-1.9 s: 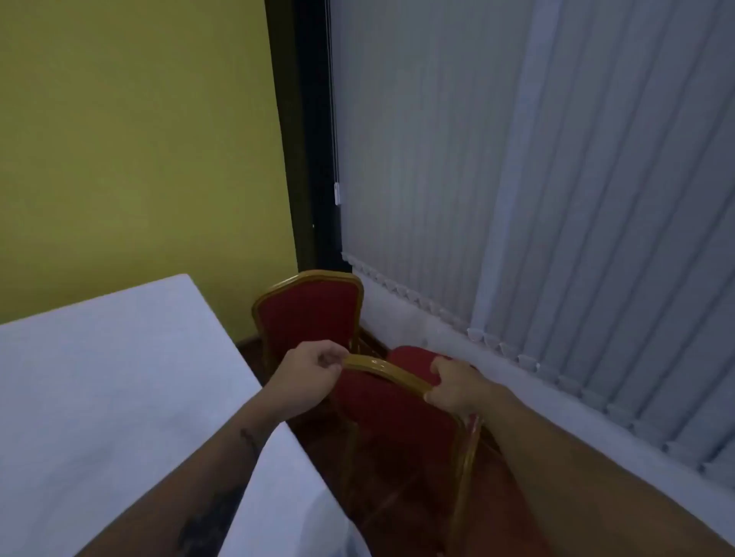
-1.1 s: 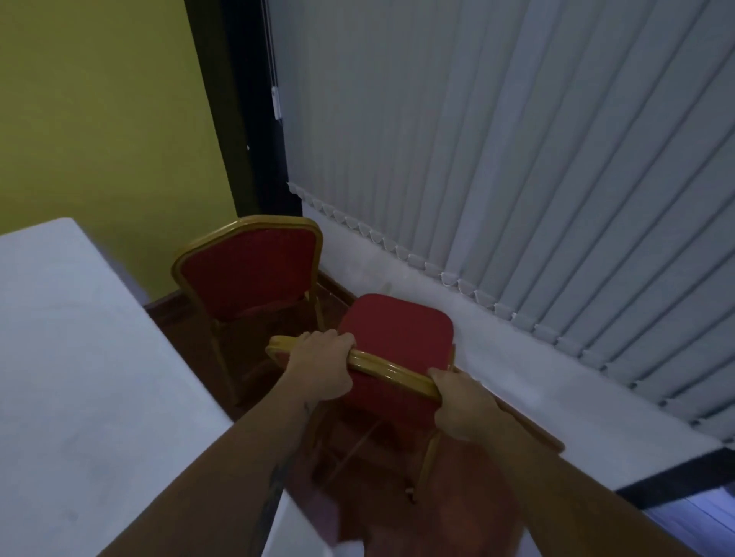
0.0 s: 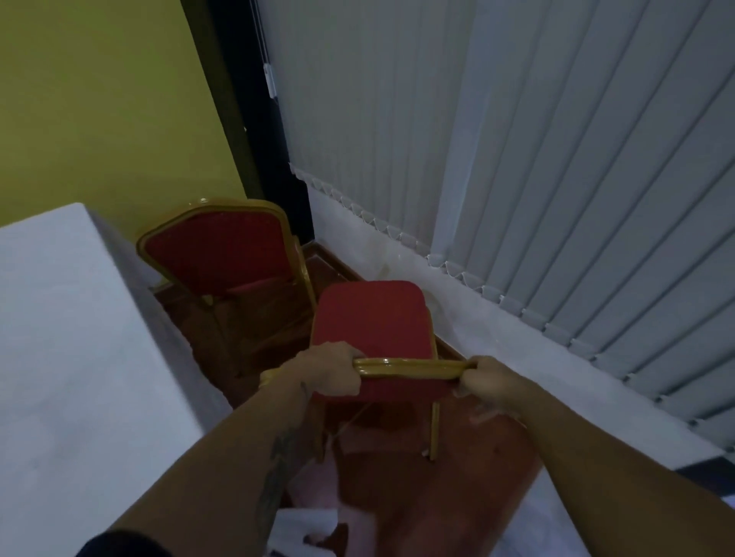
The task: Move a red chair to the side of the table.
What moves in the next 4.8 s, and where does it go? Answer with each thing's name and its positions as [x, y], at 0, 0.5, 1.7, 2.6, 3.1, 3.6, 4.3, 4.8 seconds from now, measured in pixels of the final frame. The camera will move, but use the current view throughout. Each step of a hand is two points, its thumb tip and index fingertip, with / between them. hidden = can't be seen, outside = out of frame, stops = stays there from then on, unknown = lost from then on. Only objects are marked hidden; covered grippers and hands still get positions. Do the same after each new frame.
red chair with gold legs: [379, 373] [367, 380] [370, 391] [387, 345] [410, 350] [410, 377] [352, 352] [349, 351]
left hand: [357, 387]/[375, 367] [321, 388]/[340, 386] [420, 479]/[400, 463] [476, 371]/[456, 377] [534, 366]/[503, 370] [553, 376]/[517, 371] [467, 320]/[442, 334] [450, 306]/[415, 303]
right hand: [459, 393]/[456, 384] [413, 358]/[414, 360] [476, 366]/[475, 363] [478, 287]/[477, 277] [520, 284]/[513, 275] [523, 293]/[508, 284] [422, 257]/[417, 252] [409, 243]/[400, 244]

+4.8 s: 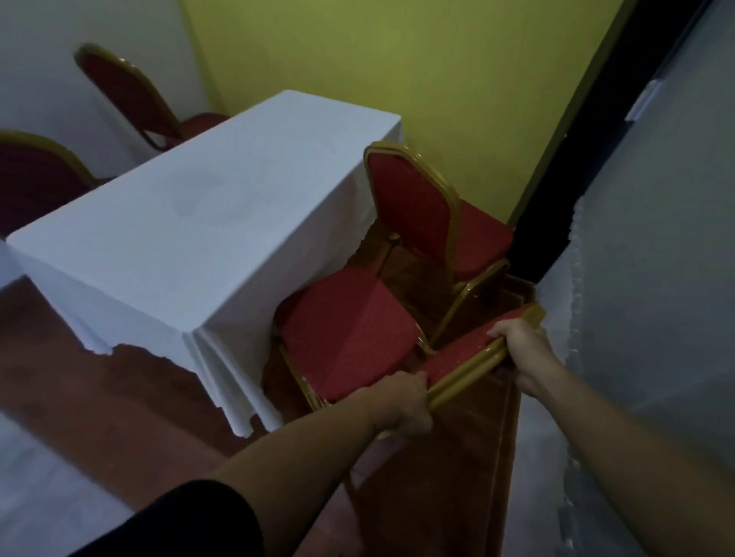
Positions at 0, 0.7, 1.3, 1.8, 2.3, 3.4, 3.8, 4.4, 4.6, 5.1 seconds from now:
red chair with gold legs: [379, 356] [352, 339] [365, 309] [356, 300] [344, 294] [352, 247] stops
left hand: [432, 421]/[424, 380] [407, 376]/[404, 329] [433, 318]/[413, 285] [410, 306]/[403, 273] [401, 293]/[388, 271] [419, 173]/[425, 155] [423, 171]/[418, 165] [439, 168]/[434, 169] [441, 170]/[440, 163] [426, 178]/[427, 175]
right hand: [489, 333]/[493, 329] [445, 291]/[453, 286] [445, 247]/[447, 243] [433, 235]/[436, 231] [412, 222]/[417, 224] [456, 199]/[445, 188] [459, 201]/[444, 185] [478, 201]/[457, 193] [485, 197]/[459, 188] [522, 199]/[518, 195]

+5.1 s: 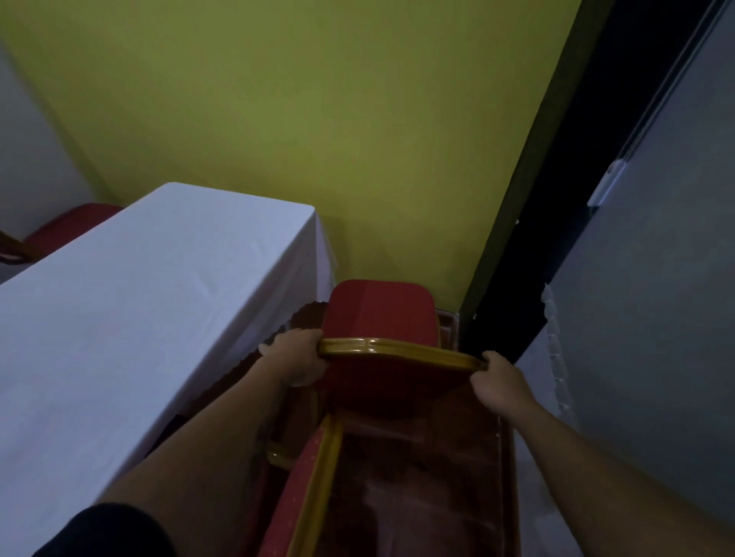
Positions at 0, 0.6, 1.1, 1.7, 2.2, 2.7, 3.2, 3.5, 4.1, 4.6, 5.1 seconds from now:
red chair with gold legs: [296, 488] [296, 488] [296, 488] [296, 488] [296, 488] [296, 488] [296, 488] [296, 488] [296, 488] [296, 488] outside
red chair with gold legs: [381, 358] [405, 365] [414, 377] [395, 376] [362, 354] [355, 350] [332, 336] [318, 325] [310, 319] [312, 321] [268, 393]
left hand: [324, 363]/[326, 355] [378, 385]/[373, 371] [416, 424]/[415, 417] [456, 424]/[442, 410] [436, 376]/[416, 363] [440, 359]/[422, 352] [403, 345]/[389, 336] [379, 335]/[369, 329] [339, 327]/[333, 319] [321, 344]/[327, 342] outside/[293, 532]
right hand: [480, 377]/[471, 366] [439, 347]/[462, 367] [487, 367]/[489, 368] [485, 340]/[495, 343] [438, 297]/[441, 301] [436, 287]/[440, 288] [403, 273]/[406, 274] [377, 264]/[377, 265] [344, 254]/[350, 256] [334, 288]/[340, 295] [329, 453]/[322, 478]

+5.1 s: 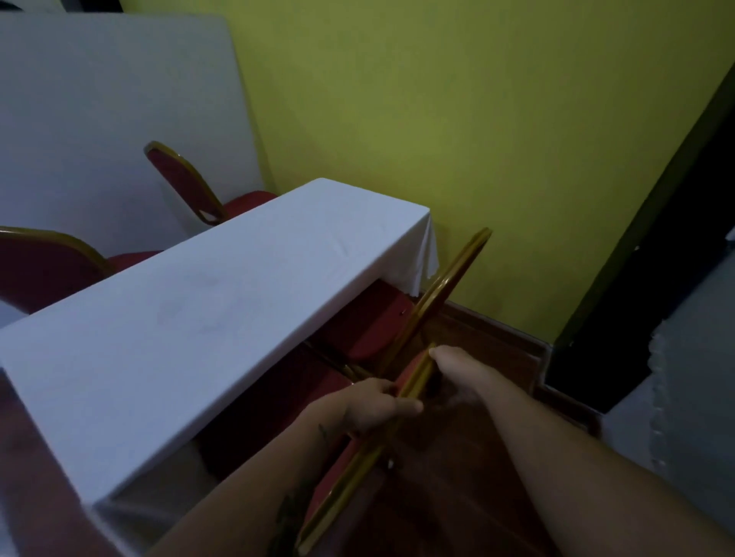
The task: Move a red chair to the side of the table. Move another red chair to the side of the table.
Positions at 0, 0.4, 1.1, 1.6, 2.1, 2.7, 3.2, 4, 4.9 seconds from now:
red chair with gold legs: [345, 454] [311, 434] [136, 289] stops
red chair with white legs: [57, 273] [57, 273] [57, 273] [57, 273] [57, 273] [51, 264] [74, 267] [54, 266] [42, 254]
left hand: [427, 406]/[399, 394] [377, 471]/[373, 417] [296, 422]/[294, 401] outside outside outside outside outside outside/[4, 209]
right hand: [433, 354]/[424, 369] [396, 382]/[405, 371] [343, 346]/[374, 315] [111, 297]/[129, 276] outside outside/[15, 211] [12, 241]/[36, 237] outside outside

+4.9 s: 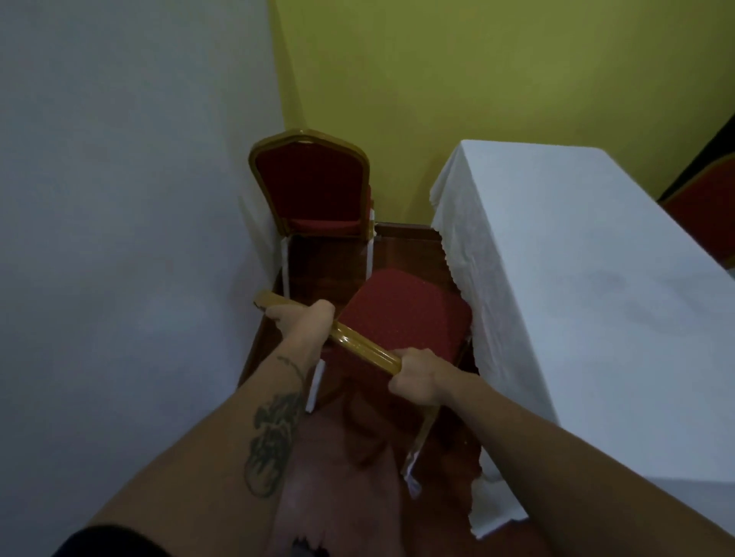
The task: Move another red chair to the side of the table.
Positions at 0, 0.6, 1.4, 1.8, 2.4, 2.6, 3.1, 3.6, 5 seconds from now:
red chair with white legs: [373, 350] [377, 350] [398, 346] [405, 335] [419, 326] [396, 298] stops
red chair with white legs: [319, 201] [319, 201] [319, 201] [319, 201] [319, 201] [319, 201] [319, 201] [324, 199] [353, 228]
left hand: [329, 309]/[287, 310] [302, 289]/[294, 280] [341, 260]/[336, 246] [357, 243]/[351, 231] [374, 220]/[363, 239] [353, 199]/[353, 211] [301, 146]/[304, 155] [288, 147]/[288, 139] [327, 160]/[288, 177]
right hand: [393, 386]/[382, 375] [320, 376]/[327, 371] [330, 339]/[351, 338] [344, 322]/[365, 319] [347, 295]/[379, 278] [357, 243]/[389, 226] [353, 173]/[364, 158] [330, 151]/[338, 138] [349, 193]/[357, 188]

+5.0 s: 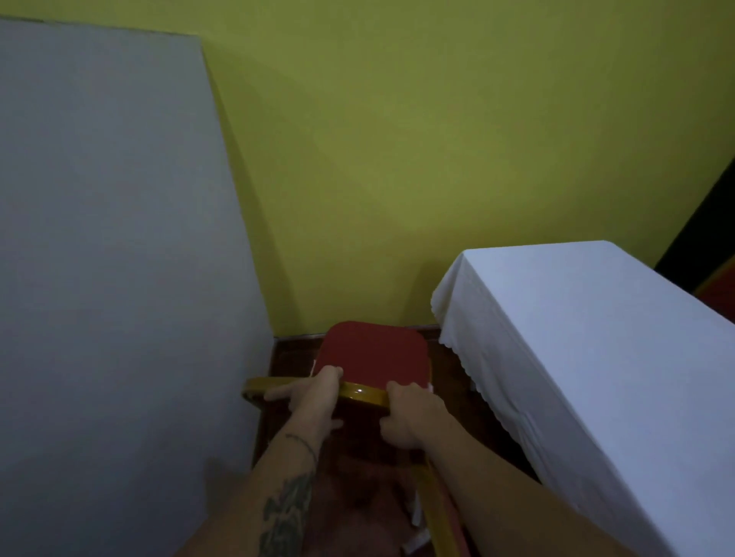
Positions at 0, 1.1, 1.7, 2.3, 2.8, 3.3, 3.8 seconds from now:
red chair with white legs: [448, 517] hidden hidden hidden [535, 496] [542, 496] [546, 494]
red chair with white legs: [362, 390] [375, 365] [405, 361] [422, 347] [423, 367] [442, 368] [451, 365]
left hand: [340, 367]/[278, 389] [317, 308]/[304, 305] [356, 297]/[353, 295] [390, 288]/[381, 285] [403, 330]/[397, 336] [423, 334]/[414, 341] [433, 339]/[425, 340]
right hand: [385, 422]/[390, 399] [318, 363]/[332, 350] [345, 349]/[361, 334] [384, 343]/[395, 331] [418, 442]/[439, 428] [441, 428]/[447, 411] [446, 417]/[460, 408]

